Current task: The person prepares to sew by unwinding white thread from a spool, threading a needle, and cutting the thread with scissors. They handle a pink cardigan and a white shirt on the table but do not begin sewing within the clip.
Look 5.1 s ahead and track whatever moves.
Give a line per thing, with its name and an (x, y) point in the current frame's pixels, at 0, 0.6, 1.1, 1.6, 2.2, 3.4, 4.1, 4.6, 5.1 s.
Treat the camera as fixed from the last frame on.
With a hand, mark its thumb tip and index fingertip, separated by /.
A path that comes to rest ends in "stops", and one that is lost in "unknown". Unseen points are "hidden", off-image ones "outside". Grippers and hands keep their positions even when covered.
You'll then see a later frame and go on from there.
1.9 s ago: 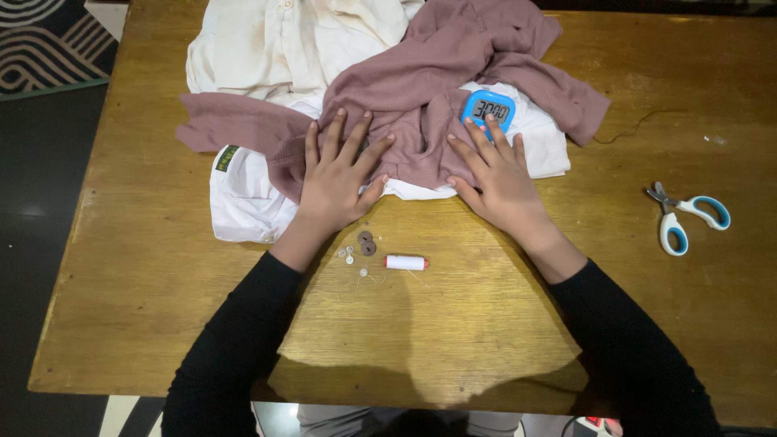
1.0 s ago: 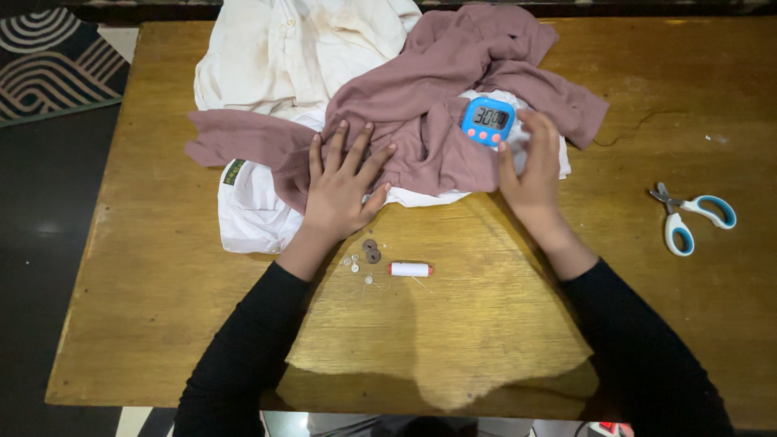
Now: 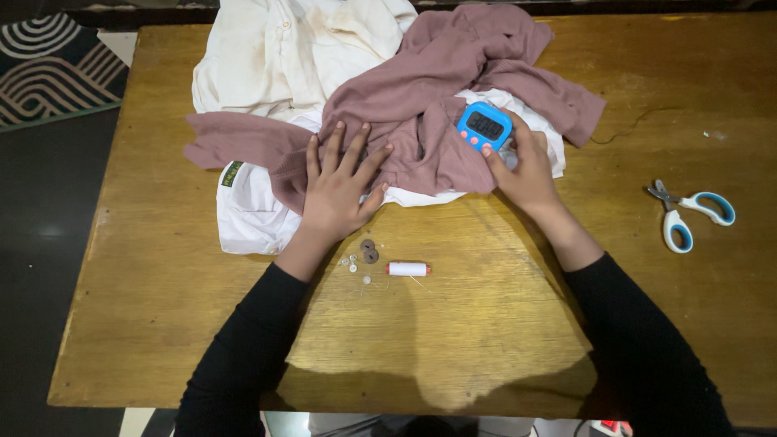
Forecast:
blue digital timer: (484, 127) (486, 129) (486, 134) (531, 113) (586, 52) hidden (557, 96) stops
spool of white thread: (408, 268) (408, 268) (408, 268) (408, 268) (408, 268) (410, 257) (400, 221) (410, 282) (420, 283)
left hand: (384, 185)/(388, 145) (384, 186)/(388, 146) (383, 185)/(387, 147) (386, 185)/(388, 146) (385, 179)/(389, 137) (402, 269)/(405, 247) (396, 236)/(394, 212) (405, 290)/(404, 280) (405, 293)/(401, 276)
right hand: (485, 152)/(504, 111) (489, 152)/(512, 108) (479, 155)/(500, 113) (512, 136)/(549, 98) (578, 85)/(613, 28) (438, 277)/(437, 266) (432, 284)/(434, 274) (445, 271)/(444, 260) (431, 291)/(433, 270)

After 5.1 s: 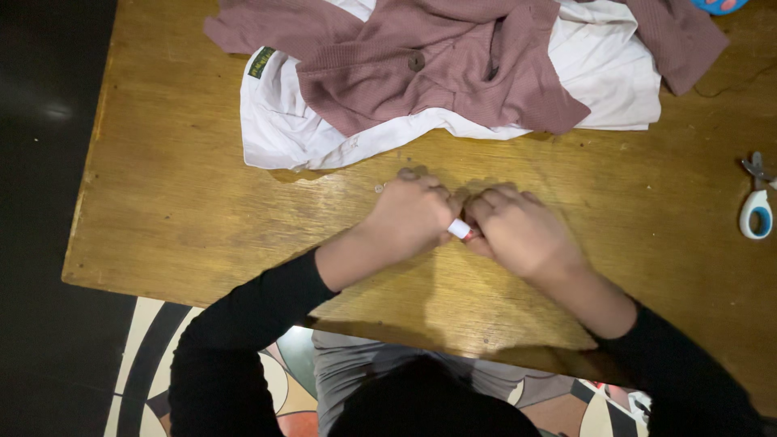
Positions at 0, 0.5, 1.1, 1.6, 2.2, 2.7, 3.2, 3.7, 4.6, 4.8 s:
spool of white thread: (458, 227) (449, 229) (463, 237) (447, 230) (461, 235) (465, 232) (456, 205) (462, 178) (453, 138) (453, 138)
left hand: (441, 235)/(440, 217) (446, 238)/(437, 225) (448, 238)/(449, 216) (443, 241)/(442, 228) (442, 245)/(443, 223) (446, 239)/(446, 219) (451, 214)/(447, 194) (451, 182)/(464, 152) (357, 340)/(354, 320) (352, 342)/(351, 328)
right hand: (470, 238)/(478, 216) (467, 238)/(478, 216) (473, 248)/(476, 220) (471, 240)/(476, 219) (478, 241)/(479, 227) (473, 245)/(478, 216) (494, 212)/(496, 198) (490, 262)/(465, 232) (408, 346)/(379, 319) (404, 351)/(372, 325)

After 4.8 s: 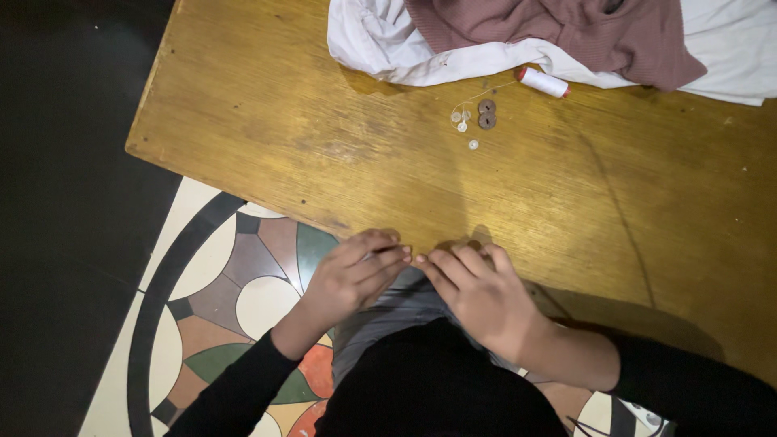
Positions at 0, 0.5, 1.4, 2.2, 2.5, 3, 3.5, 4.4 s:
spool of white thread: (544, 83) (544, 83) (672, 63) (747, 7) (744, 6) (667, 151) (671, 168) (671, 168)
left hand: (401, 269)/(406, 254) (442, 217)/(437, 205) (652, 87)/(666, 61) (735, 37)/(753, 16) (727, 33)/(734, 23) (636, 167)/(671, 146) outside outside
right hand: (449, 290)/(422, 259) (497, 228)/(492, 196) (725, 108)/(714, 95) outside outside outside outside outside

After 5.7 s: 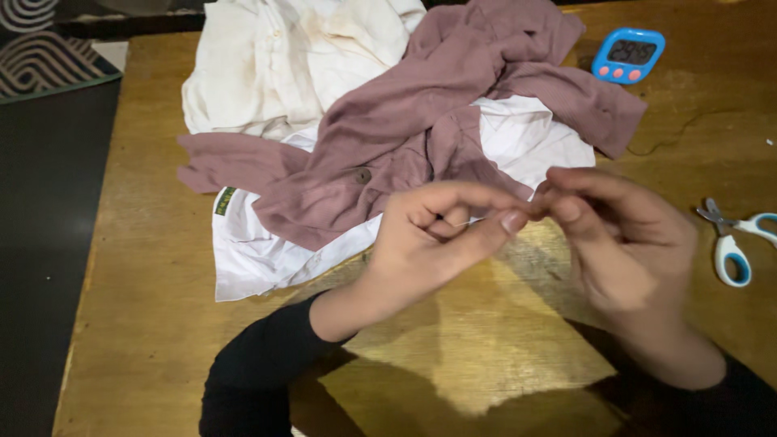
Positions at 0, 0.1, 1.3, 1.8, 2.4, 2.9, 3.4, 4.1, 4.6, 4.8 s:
sewing needle: hidden hidden (460, 226) (464, 225) (466, 225) (464, 225) (465, 225) (479, 224) (569, 182) (584, 163)
left hand: (510, 225)/(518, 209) (501, 222)/(509, 202) (498, 237)/(514, 213) (494, 237)/(509, 211) (495, 236)/(510, 210) (498, 233)/(514, 209) (496, 229)/(510, 204) (500, 233)/(510, 218) (480, 233)/(477, 221) (450, 225)/(458, 205)
right hand: (567, 204)/(557, 183) (555, 206)/(548, 185) (541, 222)/(549, 210) (538, 224)/(544, 212) (538, 225)/(543, 214) (539, 223)/(545, 212) (529, 227)/(541, 203) (525, 216)/(545, 208) (584, 175)/(570, 183) (596, 145)/(582, 164)

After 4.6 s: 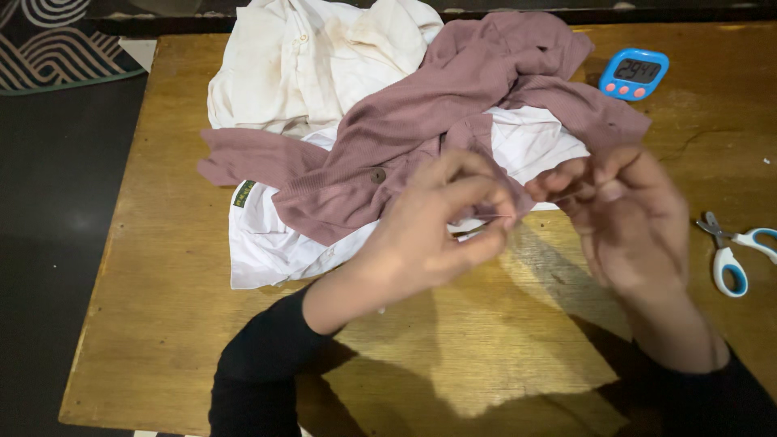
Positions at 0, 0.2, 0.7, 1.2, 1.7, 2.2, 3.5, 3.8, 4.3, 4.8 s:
sewing needle: (588, 188) (600, 172) hidden hidden hidden hidden hidden hidden hidden hidden
left hand: (503, 232)/(500, 221) (473, 224)/(480, 206) (438, 187)/(454, 135) (408, 132)/(433, 93) (362, 80)/(359, 56) (314, 48)/(296, 33) (169, 24)/(137, 14) (151, 21)/(132, 22) (147, 23)/(122, 15) (154, 35)/(137, 9)
right hand: (602, 182)/(589, 189) (612, 155)/(599, 173) (557, 162)/(553, 158) (513, 189)/(516, 163) (482, 207)/(482, 201) (452, 234)/(449, 230) (524, 213)/(521, 206) (575, 182)/(567, 167) (453, 269)/(449, 262) (530, 240)/(525, 234)

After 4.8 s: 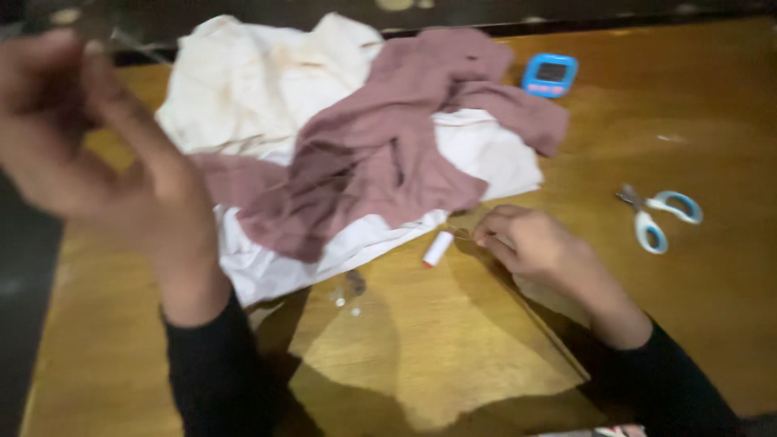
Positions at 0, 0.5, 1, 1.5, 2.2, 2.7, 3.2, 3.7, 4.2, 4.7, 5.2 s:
spool of white thread: (437, 249) (446, 238) (667, 226) (649, 193) stops
sewing needle: hidden hidden hidden (403, 136) (391, 112) (376, 100) (353, 92) (321, 85) (269, 75) (159, 77) (74, 93)
left hand: (97, 68)/(79, 44) (196, 113)/(182, 90) (399, 121)/(400, 100) (412, 136)/(418, 106) (379, 111)/(385, 83) (353, 104)/(359, 76) (328, 96)/(334, 71) (293, 97)/(300, 68) (241, 96)/(242, 65) (136, 108)/(127, 77) (58, 120)/(50, 100)
right hand: (485, 243)/(480, 238) (450, 262)/(451, 255) (641, 226)/(633, 218) (739, 204)/(739, 205) outside outside outside outside outside outside (621, 152)/(619, 149)

